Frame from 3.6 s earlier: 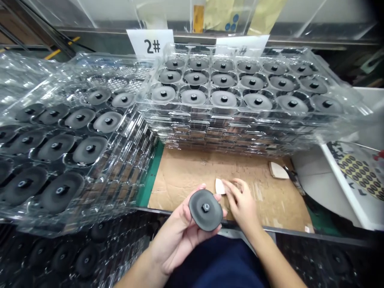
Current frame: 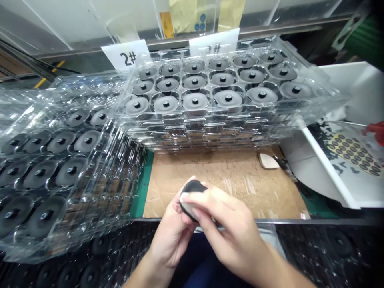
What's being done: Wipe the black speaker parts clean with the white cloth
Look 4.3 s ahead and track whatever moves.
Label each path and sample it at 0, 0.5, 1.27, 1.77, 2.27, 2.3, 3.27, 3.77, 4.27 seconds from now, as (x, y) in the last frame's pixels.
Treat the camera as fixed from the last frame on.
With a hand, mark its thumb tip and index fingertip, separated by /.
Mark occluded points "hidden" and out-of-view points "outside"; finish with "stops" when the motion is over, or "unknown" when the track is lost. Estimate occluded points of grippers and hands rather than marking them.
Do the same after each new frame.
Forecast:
black oval speaker part: (194, 196) (191, 203) (192, 214) (208, 228) (208, 235) (206, 234) (192, 218) (186, 212) (189, 199)
white wedge-shaped wiping pad: (189, 206) (203, 228) (204, 241) (219, 213) (198, 201) (210, 187) (172, 243) (211, 188) (178, 218)
left hand: (194, 211)/(193, 181) (192, 210)/(188, 180) (201, 220)/(197, 190) (214, 247)/(212, 202) (209, 256)/(217, 216) (205, 255)/(215, 212) unknown
right hand: (207, 215)/(191, 207) (213, 227)/(198, 223) (200, 232)/(183, 235) (234, 229)/(217, 215) (216, 208)/(196, 206) (221, 197)/(205, 193) (191, 250)/(171, 247) (211, 190)/(204, 187) (191, 223)/(174, 215)

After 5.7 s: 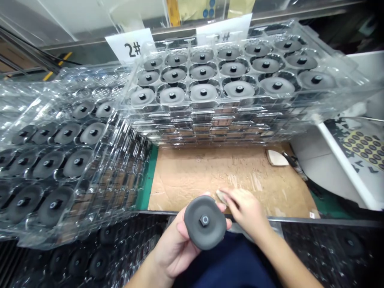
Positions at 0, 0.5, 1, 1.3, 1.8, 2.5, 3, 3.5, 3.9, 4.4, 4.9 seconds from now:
black oval speaker part: (205, 222) (212, 245) (200, 211) (197, 202) (193, 206) (204, 198) (213, 166) (213, 155) (223, 170) (205, 199) (206, 194)
white wedge-shaped wiping pad: (223, 197) (200, 216) (209, 205) (234, 204) (200, 226) (207, 188) (231, 173) (238, 177) (246, 164) (208, 218) (216, 181)
left hand: (191, 228)/(210, 200) (208, 224)/(217, 207) (196, 225)/(202, 189) (190, 212)/(196, 181) (196, 210)/(199, 192) (210, 197)/(215, 177) (201, 165)/(215, 155) (205, 153)/(212, 150) (217, 169)/(217, 160) (211, 197)/(204, 174) (202, 197)/(199, 173)
right hand: (228, 198)/(221, 193) (216, 229)/(197, 230) (221, 221)/(201, 204) (237, 204)/(229, 192) (197, 219)/(180, 217) (221, 202)/(202, 192) (236, 177)/(232, 168) (238, 176)/(232, 171) (249, 168)/(241, 154) (215, 208)/(199, 198) (236, 199)/(218, 186)

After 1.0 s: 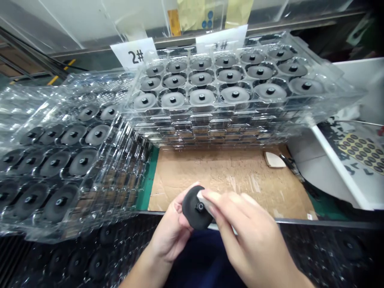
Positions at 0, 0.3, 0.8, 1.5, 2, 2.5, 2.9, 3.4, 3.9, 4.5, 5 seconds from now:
black oval speaker part: (197, 207) (195, 199) (191, 203) (200, 194) (210, 165) (210, 156) (220, 170) (202, 196) (203, 192) (207, 190) (206, 199)
white wedge-shaped wiping pad: (206, 202) (231, 202) (197, 222) (204, 187) (230, 175) (236, 179) (241, 166) (203, 214) (213, 180) (232, 185) (204, 215)
left hand: (193, 220)/(199, 188) (187, 207)/(194, 179) (194, 207)/(197, 191) (206, 193)/(212, 175) (199, 164)/(212, 156) (203, 154)/(210, 151) (214, 168)/(215, 160) (208, 195)/(201, 174) (200, 194)/(197, 172) (205, 189)/(200, 171) (219, 202)/(216, 181)
right hand: (216, 216)/(198, 200) (233, 201)/(225, 190) (194, 214)/(178, 212) (216, 198)/(199, 188) (233, 178)/(230, 169) (236, 177)/(230, 172) (244, 168)/(236, 154) (210, 203)/(195, 194) (231, 195)/(214, 183) (230, 184)/(222, 171) (223, 212)/(206, 203)

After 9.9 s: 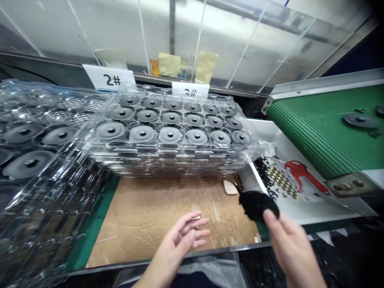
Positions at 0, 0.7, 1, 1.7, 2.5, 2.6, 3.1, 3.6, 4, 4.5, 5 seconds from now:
black oval speaker part: (259, 206) (126, 229) (119, 235) (107, 260) (164, 272) (168, 265) (180, 241) (185, 251) (189, 258) (178, 265) (171, 280)
white wedge-shaped wiping pad: (196, 218) (190, 219) (185, 226) (119, 287) (170, 231) (152, 270) (167, 250) (178, 235) (185, 240) (185, 249) (185, 259)
left hand: (193, 229)/(200, 215) (124, 238)/(135, 212) (114, 239)/(129, 214) (126, 265)/(138, 223) (171, 270)/(183, 237) unknown
right hand: (264, 212)/(254, 197) (185, 227)/(186, 212) (174, 228)/(177, 221) (120, 276)/(102, 264) (173, 252)/(154, 248) (169, 270)/(149, 265) (195, 232)/(188, 228) (184, 242)/(172, 232) (200, 264)/(182, 254) (197, 241)/(190, 233) (188, 261)/(170, 268)

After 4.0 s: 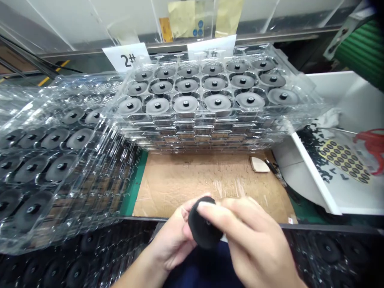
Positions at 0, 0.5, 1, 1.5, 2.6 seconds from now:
black oval speaker part: (206, 222) (199, 227) (191, 237) (188, 206) (192, 227)
white wedge-shaped wiping pad: (205, 207) (204, 215) (203, 224) (200, 233) (187, 208)
left hand: (204, 233)/(210, 201) (184, 228)/(209, 206) (197, 240)/(212, 216) (184, 224)/(187, 185) (199, 225)/(204, 207)
right hand: (220, 231)/(200, 219) (219, 212)/(213, 204) (206, 225)/(188, 227) (210, 228)/(202, 217) (208, 221)/(187, 217)

